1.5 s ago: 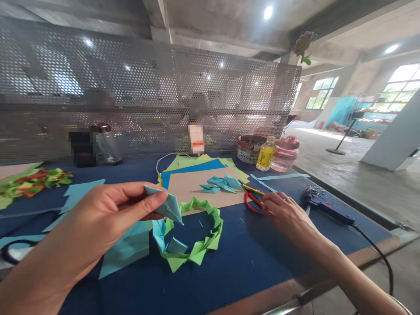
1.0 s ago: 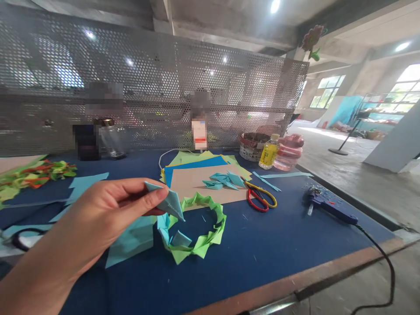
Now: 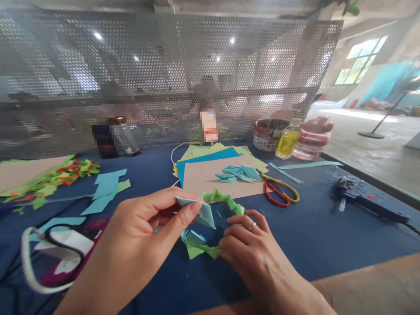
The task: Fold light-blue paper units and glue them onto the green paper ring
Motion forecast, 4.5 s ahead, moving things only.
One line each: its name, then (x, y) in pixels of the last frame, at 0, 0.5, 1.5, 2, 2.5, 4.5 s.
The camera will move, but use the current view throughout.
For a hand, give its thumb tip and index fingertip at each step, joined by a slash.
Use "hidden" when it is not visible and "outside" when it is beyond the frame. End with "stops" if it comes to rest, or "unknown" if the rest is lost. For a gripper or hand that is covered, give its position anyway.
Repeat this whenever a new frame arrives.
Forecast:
green paper ring: (211, 224) (218, 232) (219, 232) (219, 231) (223, 235) (212, 238)
folded light-blue paper unit: (201, 211) (208, 238) (214, 252) (214, 254) (216, 257) (213, 268)
left hand: (201, 205)/(209, 205) (206, 241)/(217, 245) (212, 248)/(228, 258) (214, 249)/(221, 268) (215, 256)/(217, 277) unknown
right hand: (223, 246)/(223, 254) (238, 261)/(223, 272) (241, 261)/(223, 272) (236, 257)/(224, 266) (232, 260)/(226, 272) (224, 265)/(225, 274)

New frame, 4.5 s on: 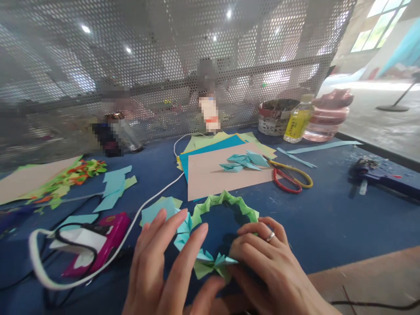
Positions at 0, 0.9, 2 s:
right hand: (234, 257)/(236, 266) (236, 255)/(229, 268) (256, 243)/(246, 241)

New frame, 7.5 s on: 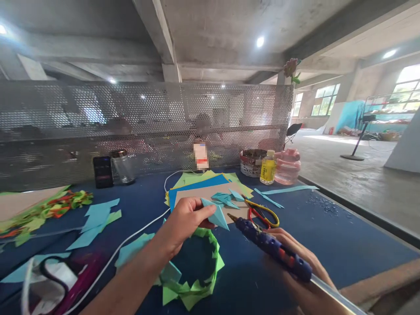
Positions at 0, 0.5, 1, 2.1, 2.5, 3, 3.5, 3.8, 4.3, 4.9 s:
folded light-blue paper unit: (216, 214) (214, 214) (213, 213) (209, 214) (207, 214) (190, 221) (191, 233) (186, 247) (177, 257) (184, 282)
dark blue glue gun: (274, 248) (250, 248) (248, 248) (252, 256) (266, 263) (324, 210) (310, 213) stops
left hand: (219, 203)/(223, 212) (223, 207)/(223, 217) (218, 213)/(224, 218) (216, 208)/(217, 214) (213, 206)/(214, 212) (196, 210)/(199, 218) (195, 225)/(199, 231) (188, 239)/(191, 241) (175, 256)/(183, 254) (186, 280)/(196, 290)
right hand: (265, 251)/(261, 245) (253, 253)/(249, 251) (252, 257)/(251, 255) (258, 262)/(255, 263) (274, 263)/(266, 256) (324, 212)/(327, 209) unknown

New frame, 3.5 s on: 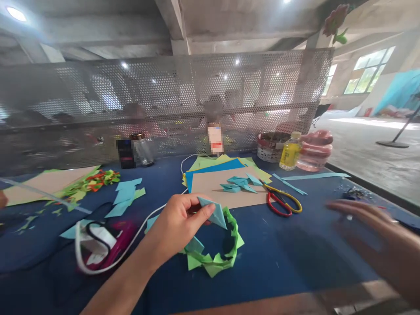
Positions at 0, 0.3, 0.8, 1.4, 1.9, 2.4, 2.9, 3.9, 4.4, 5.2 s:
folded light-blue paper unit: (196, 245) (196, 245) (200, 252) hidden hidden hidden hidden hidden hidden hidden
folded light-blue paper unit: (215, 213) (210, 225) (202, 233) (209, 256) (220, 256) (217, 257) (216, 259) (218, 260) (219, 261) (220, 264)
left hand: (219, 205)/(222, 211) (212, 218)/(214, 220) (201, 232)/(208, 231) (212, 254)/(220, 264) (214, 252)/(217, 275) (216, 254)/(223, 276) (216, 256)/(225, 277) (220, 260)/(225, 273) (221, 259)/(226, 281) (218, 266)/(223, 283)

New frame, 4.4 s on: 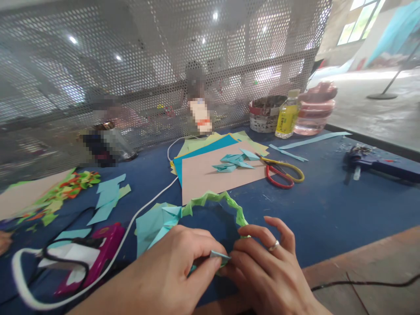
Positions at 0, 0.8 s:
left hand: (221, 254)/(230, 275) (218, 262)/(227, 277)

